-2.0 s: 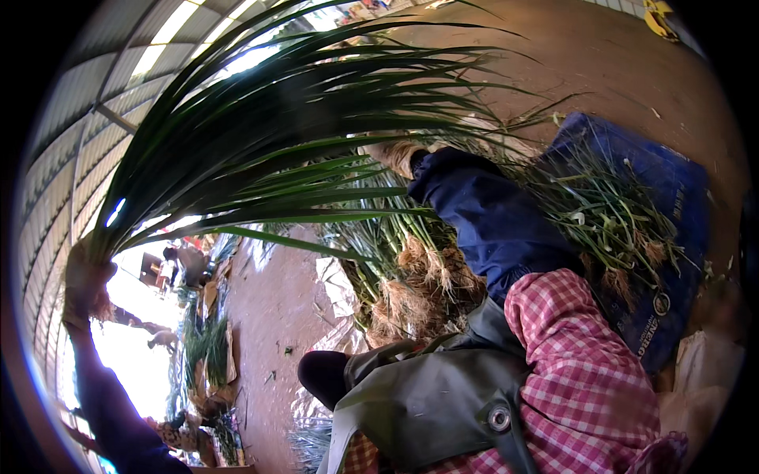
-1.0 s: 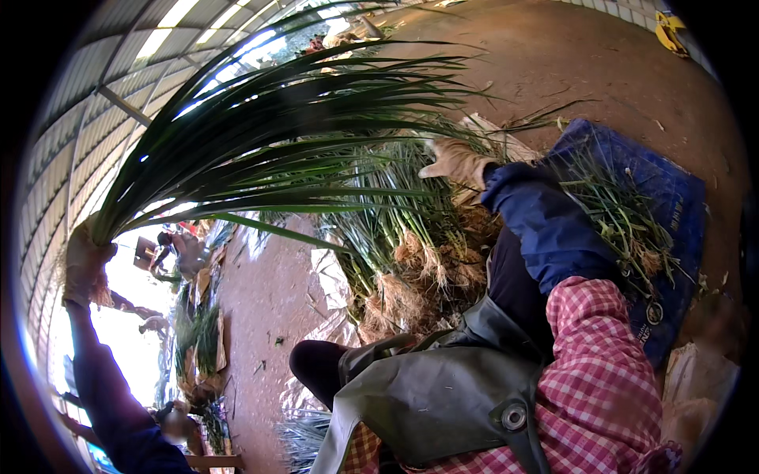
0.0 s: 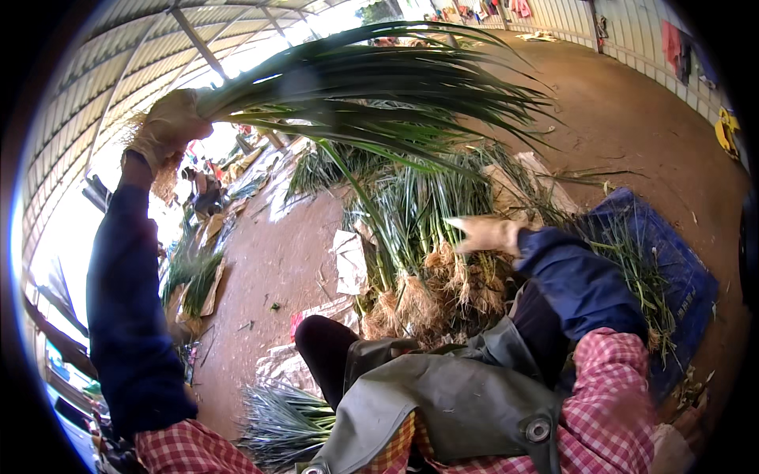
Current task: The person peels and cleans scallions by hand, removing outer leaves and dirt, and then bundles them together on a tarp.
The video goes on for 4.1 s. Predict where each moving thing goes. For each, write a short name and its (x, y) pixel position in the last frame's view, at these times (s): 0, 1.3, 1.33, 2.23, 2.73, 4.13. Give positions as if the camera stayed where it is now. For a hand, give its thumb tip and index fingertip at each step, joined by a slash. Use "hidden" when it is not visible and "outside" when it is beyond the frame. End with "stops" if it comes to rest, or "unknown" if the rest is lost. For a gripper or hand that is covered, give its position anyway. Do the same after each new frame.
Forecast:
large bundle of scallions: (326, 89) (363, 230) (362, 231) (370, 273) (378, 248) (392, 248)
left hand: (203, 126)/(211, 109) (275, 165)/(281, 152) (276, 168)/(282, 154) (297, 220)/(296, 205) (270, 208)/(269, 196) (348, 232)/(359, 223)
right hand: (461, 250)/(455, 216) (338, 194)/(321, 186) (337, 201)/(320, 199) (321, 249)/(317, 248) (363, 229)/(348, 232) (357, 218)/(353, 227)

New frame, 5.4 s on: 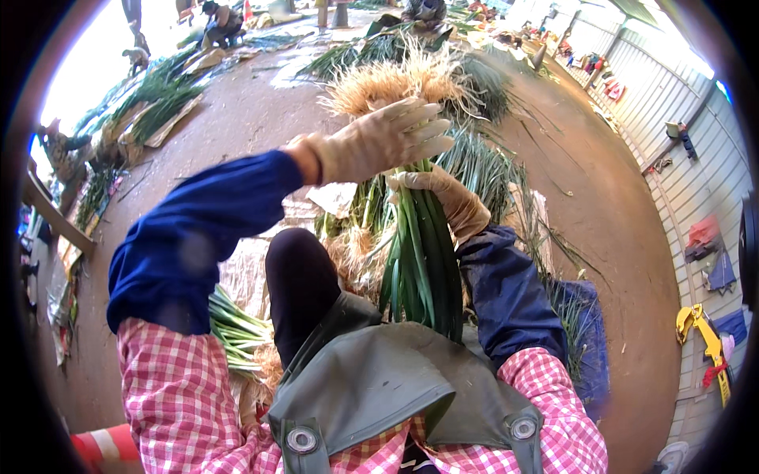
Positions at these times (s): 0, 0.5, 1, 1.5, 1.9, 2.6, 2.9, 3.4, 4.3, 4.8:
large bundle of scallions: (417, 213) (389, 198) (107, 207) (216, 319) (206, 289) stops
thin scallion: hidden hidden hidden hidden hidden (441, 191) (478, 182) (547, 291) (542, 277) hidden
handful of unpeeled scallions: hidden hidden hidden hidden hidden hidden hidden hidden (408, 189) (474, 191)
left hand: (396, 146)/(446, 139) (360, 134)/(359, 127) (118, 231)/(113, 230) (250, 333)/(250, 336) (209, 306)/(199, 302) (409, 230)/(414, 229) (371, 240)/(369, 241) (376, 256)/(348, 250) (406, 229)/(406, 231) (475, 242)/(475, 236)
right hand: (406, 177)/(391, 171) (396, 196)/(374, 189) (480, 242)/(471, 244) (438, 229)/(434, 229) (404, 220)/(418, 218) (435, 219)/(424, 215) (491, 206)/(476, 212) (556, 302)/(550, 306) (401, 212)/(394, 219) (477, 219)/(473, 224)

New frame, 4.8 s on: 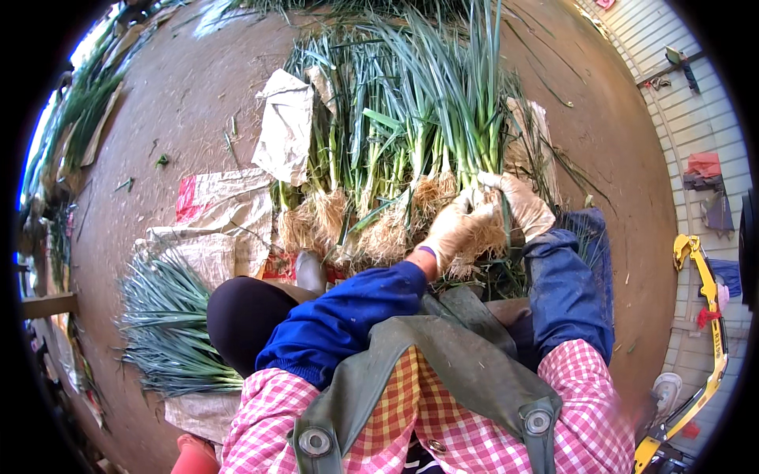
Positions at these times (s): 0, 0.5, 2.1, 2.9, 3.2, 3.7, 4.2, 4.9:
small bunch of peeled scallions: hidden (370, 160) (399, 211) (434, 180) (415, 180) (425, 170) (420, 168) (415, 166)
handful of unpeeled scallions: (477, 136) (456, 154) hidden hidden hidden hidden hidden hidden
left hand: (483, 210)/(480, 197) (377, 195)/(364, 190) (411, 306)/(399, 302) (432, 239)/(439, 244) (421, 238)/(428, 241) (422, 226)/(435, 231) (420, 217)/(432, 226) (396, 219)/(425, 238)
right hand: (483, 175)/(476, 180) (453, 187)/(464, 159) (391, 163)/(351, 139) (436, 223)/(434, 221) (448, 203)/(441, 206) (421, 206)/(428, 205) (482, 202)/(464, 204) (432, 195)/(422, 199)

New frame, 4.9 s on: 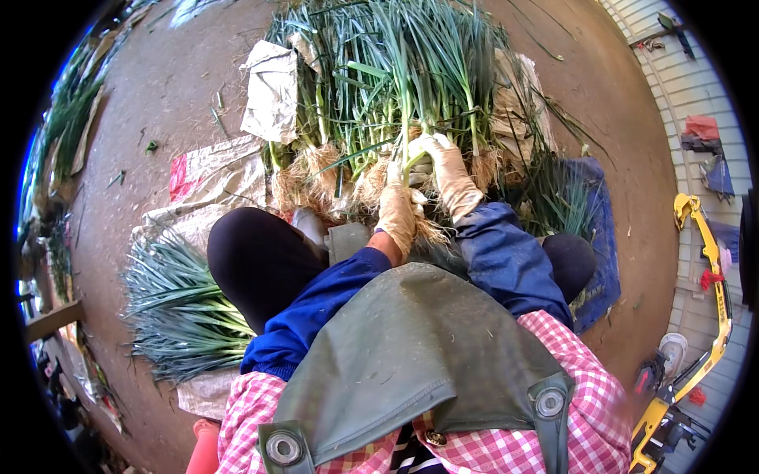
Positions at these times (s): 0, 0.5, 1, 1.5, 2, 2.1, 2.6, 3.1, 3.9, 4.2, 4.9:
small bunch of peeled scallions: (404, 107) (391, 118) (379, 122) (382, 116) (377, 122) (388, 123) (378, 122) (399, 115) (407, 117) (399, 119) (396, 119)
left hand: (389, 160)/(421, 177) (414, 167)/(421, 172) (424, 165)/(435, 167) (419, 162)/(439, 160) (411, 161)/(429, 164) (423, 167)/(437, 173) (421, 165)/(433, 167) (417, 161)/(427, 176) (425, 172)/(437, 172) (415, 167)/(429, 174) (417, 164)/(429, 172)
right hand: (424, 134)/(415, 139) (453, 165)/(453, 177) (585, 210)/(592, 204) (414, 185)/(407, 184) (443, 212)/(445, 213) (463, 167)/(467, 167) (428, 146)/(432, 154) (420, 133)/(417, 137) (444, 138)/(440, 146) (423, 141)/(428, 141) (433, 222)/(433, 230)

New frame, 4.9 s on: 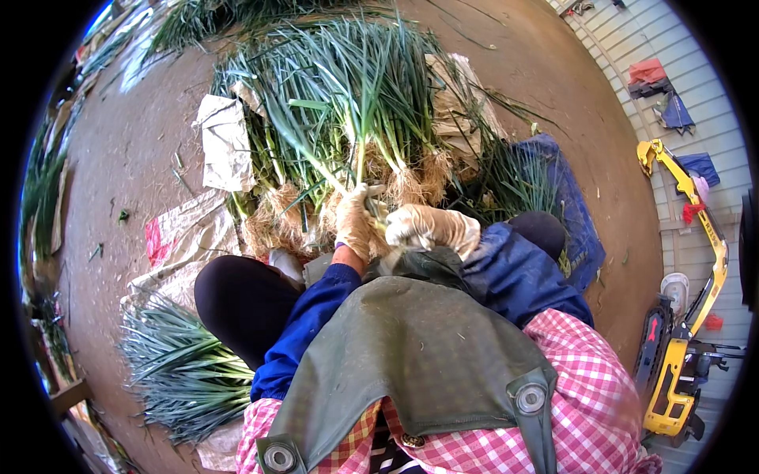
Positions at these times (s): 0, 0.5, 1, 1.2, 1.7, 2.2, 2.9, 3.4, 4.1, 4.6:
small bunch of peeled scallions: (336, 148) (329, 132) (321, 148) (322, 155) (332, 151) (322, 153) (327, 156) (329, 154) (314, 152) (320, 155)
left hand: (365, 185)/(378, 189) (362, 170)/(375, 168) (363, 185)/(373, 180) (364, 184)/(372, 182) (367, 185)/(379, 185) (365, 189)/(378, 191) (371, 193)/(375, 199) (369, 189)/(376, 196) (336, 188)/(351, 187) (329, 189)/(351, 186)
right hand: (390, 235)/(393, 242) (516, 173)/(520, 154) (395, 124)/(395, 136) (387, 149)/(369, 160) (369, 156)/(362, 159) (387, 160)/(384, 166) (361, 155)/(364, 157) (363, 150)/(366, 153) (378, 166)/(378, 176) (352, 168)/(345, 177)

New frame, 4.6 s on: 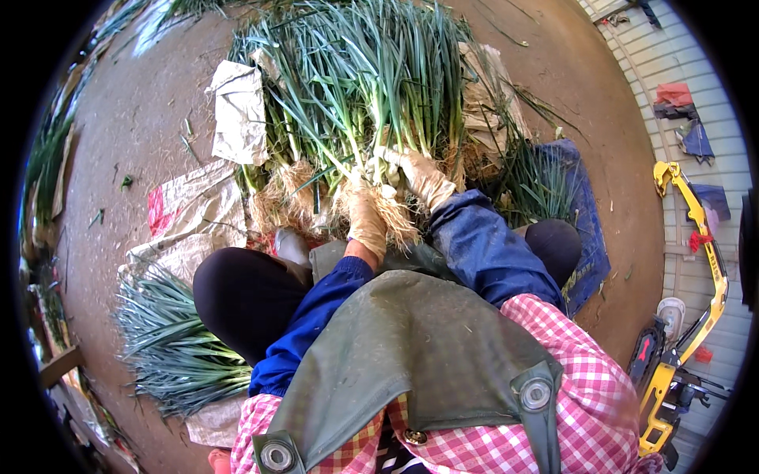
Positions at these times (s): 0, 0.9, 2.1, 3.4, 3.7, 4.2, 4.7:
left hand: (355, 169)/(379, 170) (388, 172)/(396, 170) (383, 170)/(390, 164) (392, 172)/(399, 167) (389, 169)/(396, 166) (392, 172)/(398, 168) (396, 182)/(392, 178)
right hand: (382, 151)/(374, 159) (397, 182)/(397, 179) (425, 147)/(436, 146) (376, 131)/(372, 135) (394, 137)/(388, 143) (424, 129)/(418, 130) (373, 135)/(374, 127)

